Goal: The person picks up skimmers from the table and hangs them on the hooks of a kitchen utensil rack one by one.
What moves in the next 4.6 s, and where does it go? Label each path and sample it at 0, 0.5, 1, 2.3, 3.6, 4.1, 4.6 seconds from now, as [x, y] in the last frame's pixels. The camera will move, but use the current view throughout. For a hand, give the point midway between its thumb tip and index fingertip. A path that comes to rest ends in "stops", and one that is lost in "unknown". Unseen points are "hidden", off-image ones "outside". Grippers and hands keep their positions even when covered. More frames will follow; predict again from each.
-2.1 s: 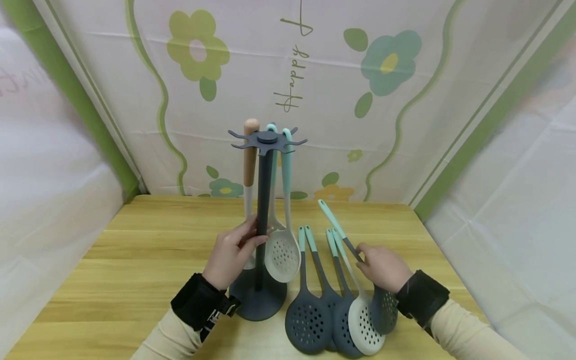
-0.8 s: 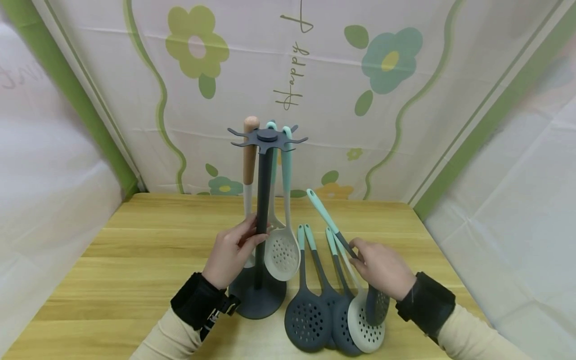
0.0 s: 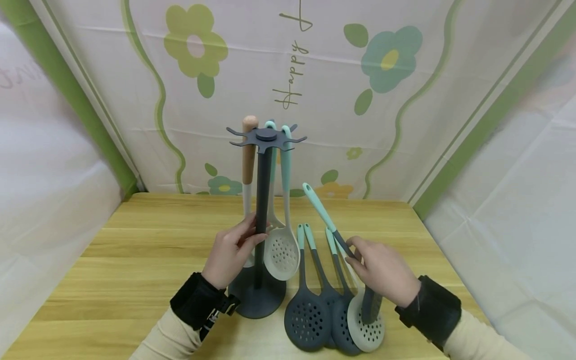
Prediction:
dark gray skimmer with mint handle: [371, 298] [369, 298] [365, 293] [347, 280] [336, 268] [331, 268] [308, 272]
right hand: [347, 257] [346, 256] [345, 250] [338, 237] [324, 223] [316, 226] [299, 230]

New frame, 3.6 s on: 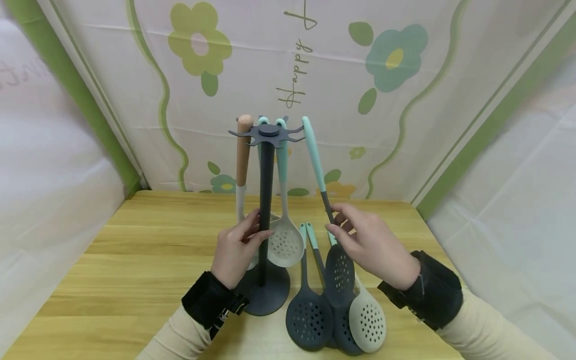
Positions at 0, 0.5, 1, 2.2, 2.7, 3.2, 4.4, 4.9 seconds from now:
dark gray skimmer with mint handle: [339, 267] [334, 267] [311, 271] [286, 258] [287, 255] [290, 252] [283, 248] [283, 248]
right hand: [328, 222] [319, 225] [302, 229] [285, 223] [286, 222] [288, 222] [318, 231] [334, 237]

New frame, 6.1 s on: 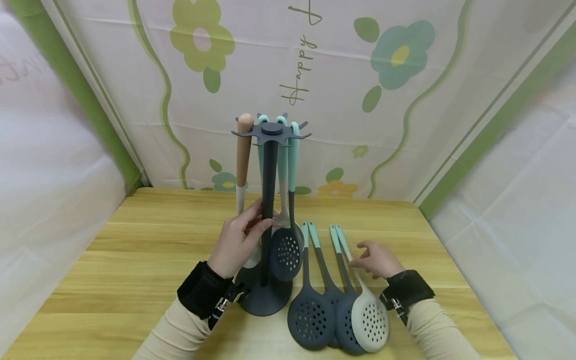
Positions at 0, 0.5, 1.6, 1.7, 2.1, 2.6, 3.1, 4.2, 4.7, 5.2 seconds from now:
white skimmer with mint handle: [369, 316] [369, 316] [369, 315] [369, 315] [371, 313] [372, 310] [372, 309] [372, 305] [373, 303] [371, 299]
right hand: [356, 258] [357, 264] [352, 276] [353, 275] [355, 274] [354, 269] [350, 266] [347, 261] [346, 258] [345, 254]

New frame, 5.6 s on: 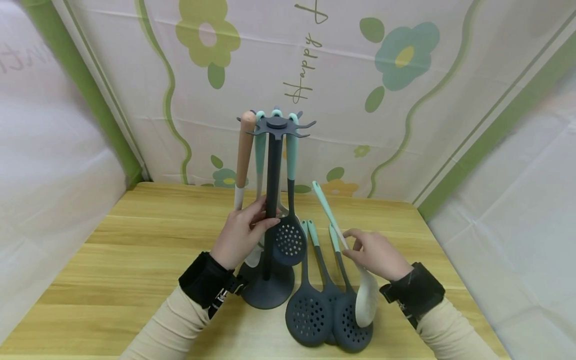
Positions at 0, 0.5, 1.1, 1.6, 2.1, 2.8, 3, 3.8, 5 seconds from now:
white skimmer with mint handle: [366, 293] [360, 287] [356, 285] [347, 280] [339, 274] [333, 268] [331, 268] [322, 264] [322, 259]
right hand: [344, 247] [343, 239] [342, 235] [338, 232] [335, 230] [331, 227] [331, 226] [327, 224] [324, 216]

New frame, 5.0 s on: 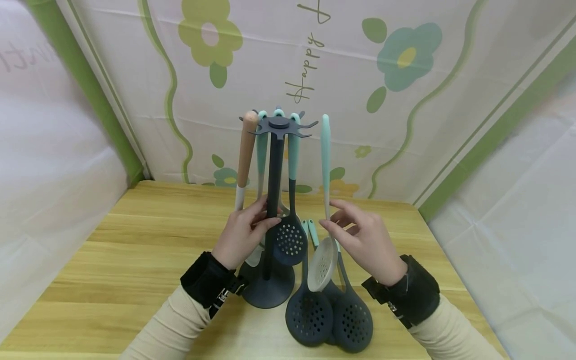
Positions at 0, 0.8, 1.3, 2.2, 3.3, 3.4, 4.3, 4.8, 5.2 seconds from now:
white skimmer with mint handle: [323, 259] [322, 260] [320, 262] [314, 271] [289, 259] [288, 258] [290, 256] [290, 252] [289, 249]
right hand: [325, 216] [320, 216] [316, 217] [310, 224] [294, 219] stops

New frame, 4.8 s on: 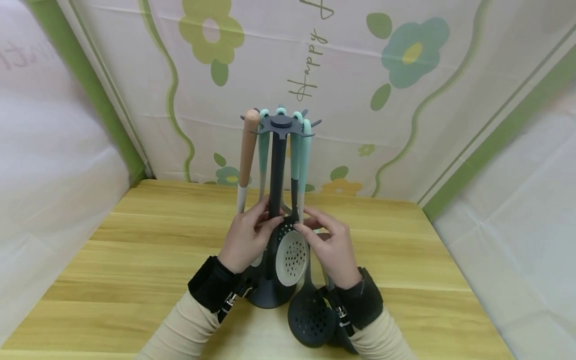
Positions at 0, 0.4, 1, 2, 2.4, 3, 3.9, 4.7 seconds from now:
dark gray skimmer with mint handle: [344, 338] [344, 338] [344, 338] [344, 338] [344, 338] [344, 338] [354, 316] [350, 311]
right hand: [298, 218] [296, 218] [312, 228] [333, 243] [340, 245] [342, 257] [344, 263] [338, 251]

